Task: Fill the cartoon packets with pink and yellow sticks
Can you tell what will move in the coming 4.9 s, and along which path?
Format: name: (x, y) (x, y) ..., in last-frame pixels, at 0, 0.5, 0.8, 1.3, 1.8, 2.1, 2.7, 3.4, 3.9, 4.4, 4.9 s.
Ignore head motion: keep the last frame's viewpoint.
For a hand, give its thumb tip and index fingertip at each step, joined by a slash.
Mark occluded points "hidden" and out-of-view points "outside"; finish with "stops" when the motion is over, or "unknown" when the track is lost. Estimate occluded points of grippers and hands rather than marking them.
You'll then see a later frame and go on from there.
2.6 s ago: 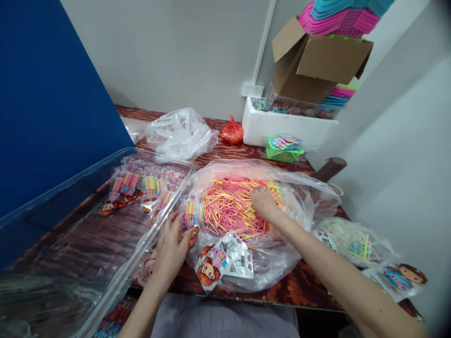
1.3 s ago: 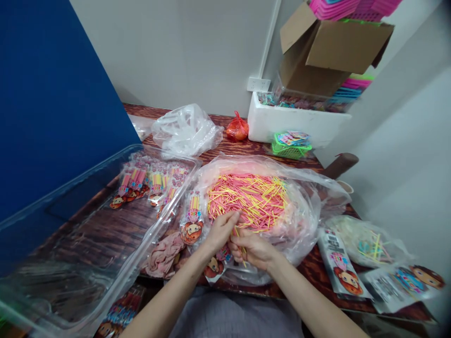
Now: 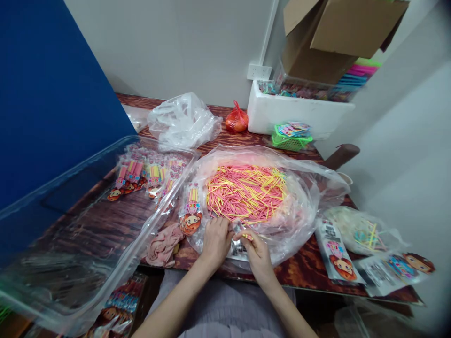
cartoon girl packet: hidden hidden (222, 243) (219, 247) (218, 246) (215, 239) (191, 206) (190, 213) stops
bunch of pink and yellow sticks: (247, 236) (249, 238) (249, 239) (255, 200) (237, 212) (221, 227) (193, 200) stops
bunch of pink and yellow sticks: hidden hidden hidden hidden hidden hidden hidden hidden (264, 172) (255, 201) (244, 238)
left hand: (232, 229)/(230, 229) (226, 225)/(230, 221) (224, 223)/(228, 221) (228, 225)/(231, 230) (226, 226)/(230, 230) (219, 222)/(223, 224) (193, 197)/(190, 199) (194, 207)/(186, 192) (197, 213)/(191, 196) (241, 247)/(243, 222) (228, 234)/(233, 228)
right hand: (242, 236)/(236, 240) (244, 238)/(238, 243) (244, 239)/(238, 243) (261, 193)/(262, 193) (238, 207)/(233, 209) (233, 211)/(227, 211) (248, 181)/(243, 181) (251, 176)/(251, 179) (257, 174)/(259, 180) (235, 238)/(229, 233) (239, 236)/(233, 237)

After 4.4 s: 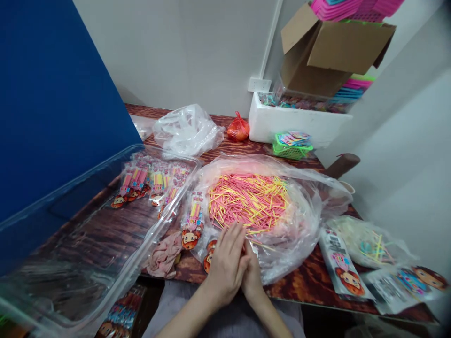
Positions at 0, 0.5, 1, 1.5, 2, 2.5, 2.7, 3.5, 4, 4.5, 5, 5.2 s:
cartoon girl packet: (211, 254) (211, 254) (211, 254) (211, 254) (211, 254) (226, 252) (227, 252) (225, 251) (227, 254) stops
bunch of pink and yellow sticks: (258, 209) (247, 247) (265, 237) (268, 221) (270, 208) (255, 245) (256, 250) (254, 251) stops
left hand: (244, 257)/(245, 231) (230, 243)/(235, 237) (231, 242)/(234, 246) (228, 239)/(232, 234) (223, 237)/(227, 240) (219, 234)/(223, 237) (218, 232)/(224, 231) (219, 235)/(224, 234) (221, 237)/(225, 237) stops
right hand: (237, 247)/(231, 242) (242, 246)/(235, 247) (262, 236)/(257, 235) (265, 215)/(257, 216) (267, 209)/(269, 214) (249, 245)/(246, 245) (250, 249)/(245, 252) (247, 251)/(242, 255) stops

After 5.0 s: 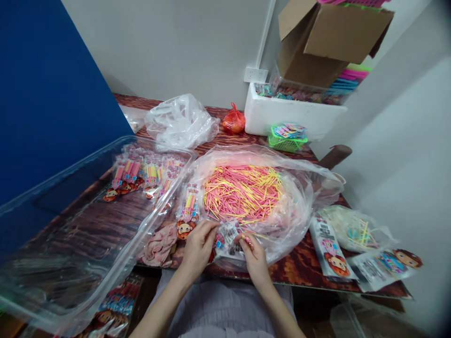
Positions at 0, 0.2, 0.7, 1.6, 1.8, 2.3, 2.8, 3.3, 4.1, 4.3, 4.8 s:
cartoon girl packet: (218, 242) (219, 243) (217, 244) (215, 254) (214, 254) (213, 254) (212, 244) (191, 207) (191, 211) stops
bunch of pink and yellow sticks: (247, 240) (247, 241) (250, 227) (244, 215) (244, 215) (242, 218) (214, 236) (193, 201) stops
bunch of mostly pink sticks: hidden hidden hidden hidden hidden hidden hidden hidden (251, 184) (235, 209) (239, 223)
left hand: (216, 229)/(221, 229) (217, 228)/(222, 229) (217, 230)/(222, 231) (223, 238)/(226, 237) (222, 238)/(227, 237) (221, 238)/(226, 236) (212, 230)/(215, 228) (187, 200)/(187, 198) (200, 217)/(198, 201) (215, 207)/(215, 196) (223, 216)/(225, 207)
right hand: (241, 239)/(236, 243) (241, 239)/(236, 243) (249, 227)/(244, 229) (243, 207)/(241, 208) (245, 205)/(245, 205) (238, 212)/(234, 215) (218, 228)/(215, 225) (240, 186)/(239, 186) (244, 186)/(250, 191) (234, 213)/(235, 217) (233, 224)/(233, 228)

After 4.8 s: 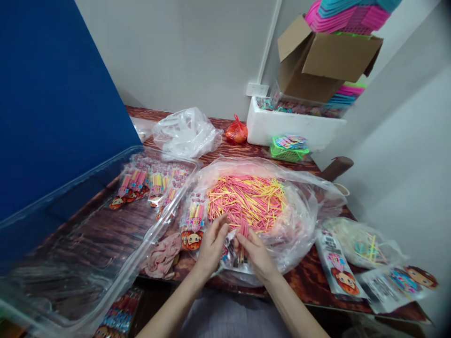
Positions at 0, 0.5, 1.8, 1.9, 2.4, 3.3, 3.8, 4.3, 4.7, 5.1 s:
bunch of mostly pink sticks: (243, 234) (242, 244) (260, 218) (259, 220) (254, 229) (242, 250) (242, 249) (245, 247) (246, 246) (258, 231)
left hand: (227, 226)/(229, 217) (238, 250)/(241, 229) (227, 236)/(231, 233) (225, 237)/(229, 234) (225, 241)/(228, 246) (228, 235)/(233, 241) (218, 232)/(220, 235) (219, 234)/(222, 238) (221, 235)/(225, 240) (226, 239)/(230, 245)
right hand: (237, 235)/(237, 239) (239, 248)/(234, 246) (256, 221)/(255, 226) (253, 220)/(253, 226) (245, 229)/(238, 229) (237, 245)/(238, 249) (239, 247)/(235, 252) (241, 248)/(237, 253) (241, 247)/(237, 252) (251, 229)/(248, 228)

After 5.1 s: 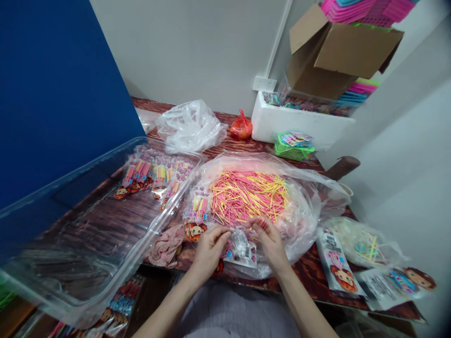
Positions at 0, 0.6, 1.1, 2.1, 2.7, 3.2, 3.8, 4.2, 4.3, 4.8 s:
cartoon girl packet: (225, 251) (227, 254) (226, 251) (196, 220) stops
bunch of mostly pink sticks: (261, 225) (249, 217) (231, 238) (200, 208) stops
bunch of mostly pink sticks: hidden hidden hidden hidden hidden (259, 195) (250, 216) (246, 235) (244, 238) (255, 241)
left hand: (229, 233)/(232, 238) (235, 233)/(236, 239) (229, 233)/(232, 230) (197, 204)/(192, 190) (199, 209)/(194, 194) (220, 221)/(220, 205) (230, 224)/(232, 207) (239, 234)/(245, 220) (234, 233)/(240, 229) (240, 241)/(237, 230)
right hand: (254, 224)/(250, 223) (245, 215)/(241, 218) (241, 220)/(236, 220) (245, 174)/(240, 173) (253, 183)/(250, 185) (252, 197)/(255, 202) (247, 214)/(247, 218) (240, 237)/(236, 240) (241, 238)/(237, 243) (249, 240)/(241, 243)

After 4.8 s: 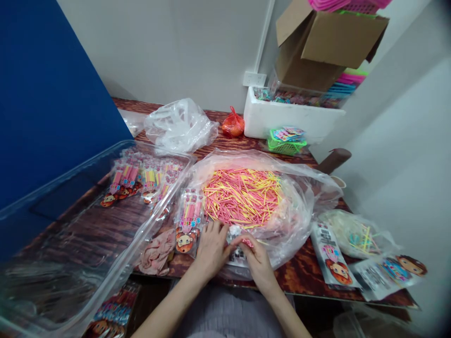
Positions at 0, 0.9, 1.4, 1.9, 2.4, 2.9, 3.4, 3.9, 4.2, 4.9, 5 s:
cartoon girl packet: (219, 247) (222, 248) (218, 248) (219, 251) (218, 251) (215, 254) (193, 217) (189, 220) stops
bunch of mostly pink sticks: (247, 242) (245, 245) (246, 246) (254, 235) (244, 219) (217, 244) (193, 208) stops
bunch of pink and yellow sticks: hidden hidden hidden hidden hidden hidden hidden hidden (251, 190) (233, 248) (233, 248)
left hand: (234, 242)/(230, 231) (221, 233)/(227, 226) (217, 226)/(222, 223) (220, 237)/(226, 237) (225, 237)/(229, 238) (219, 240)/(221, 234) (187, 208)/(185, 205) (184, 213)/(180, 202) (186, 218)/(181, 205) (230, 227)/(234, 216) (229, 229)/(233, 214)
right hand: (241, 242)/(234, 246) (240, 245)/(233, 250) (241, 245)/(234, 250) (248, 231)/(244, 235) (240, 215)/(235, 218) (221, 232)/(216, 233) (243, 194)/(240, 198) (240, 194)/(237, 195) (246, 191)/(249, 196) (229, 245)/(228, 246) (228, 245)/(225, 245)

